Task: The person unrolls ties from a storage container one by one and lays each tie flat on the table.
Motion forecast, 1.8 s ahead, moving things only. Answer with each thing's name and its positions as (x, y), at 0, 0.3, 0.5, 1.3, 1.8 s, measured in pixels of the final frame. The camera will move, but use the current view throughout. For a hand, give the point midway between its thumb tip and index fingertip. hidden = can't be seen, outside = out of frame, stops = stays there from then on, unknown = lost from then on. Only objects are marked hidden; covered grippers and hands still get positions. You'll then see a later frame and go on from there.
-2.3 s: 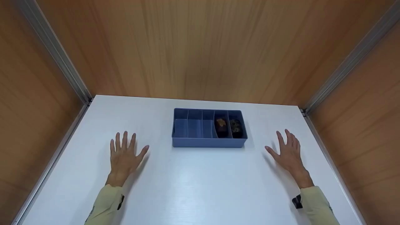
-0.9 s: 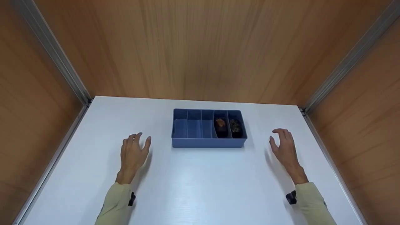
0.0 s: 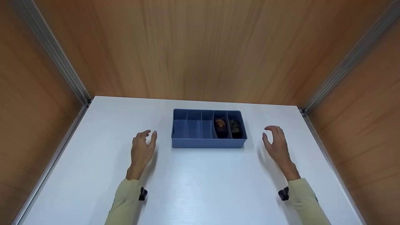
left hand: (150, 132) (152, 131) (153, 130) (160, 128) (165, 128)
right hand: (262, 131) (259, 130) (257, 129) (251, 127) (246, 126)

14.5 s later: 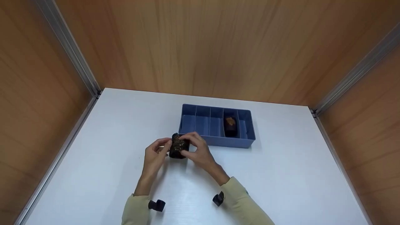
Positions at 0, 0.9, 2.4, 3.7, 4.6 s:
dark floral patterned tie: (179, 146) (166, 148) (151, 153) (143, 155) (148, 154)
left hand: (168, 140) (158, 146) (144, 149) (127, 151) (139, 151)
right hand: (178, 145) (161, 147) (148, 151) (144, 154) (147, 155)

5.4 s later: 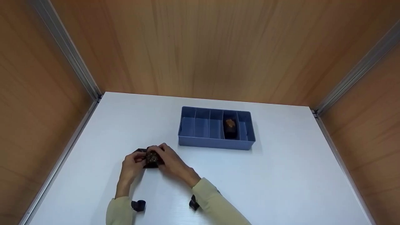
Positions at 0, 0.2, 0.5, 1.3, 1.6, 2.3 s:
dark floral patterned tie: (151, 158) (151, 158) (153, 157) (156, 157) (158, 158) (160, 158)
left hand: (143, 158) (144, 158) (144, 158) (143, 155) (143, 155) (150, 149)
right hand: (151, 156) (152, 157) (154, 155) (162, 154) (164, 154) (168, 154)

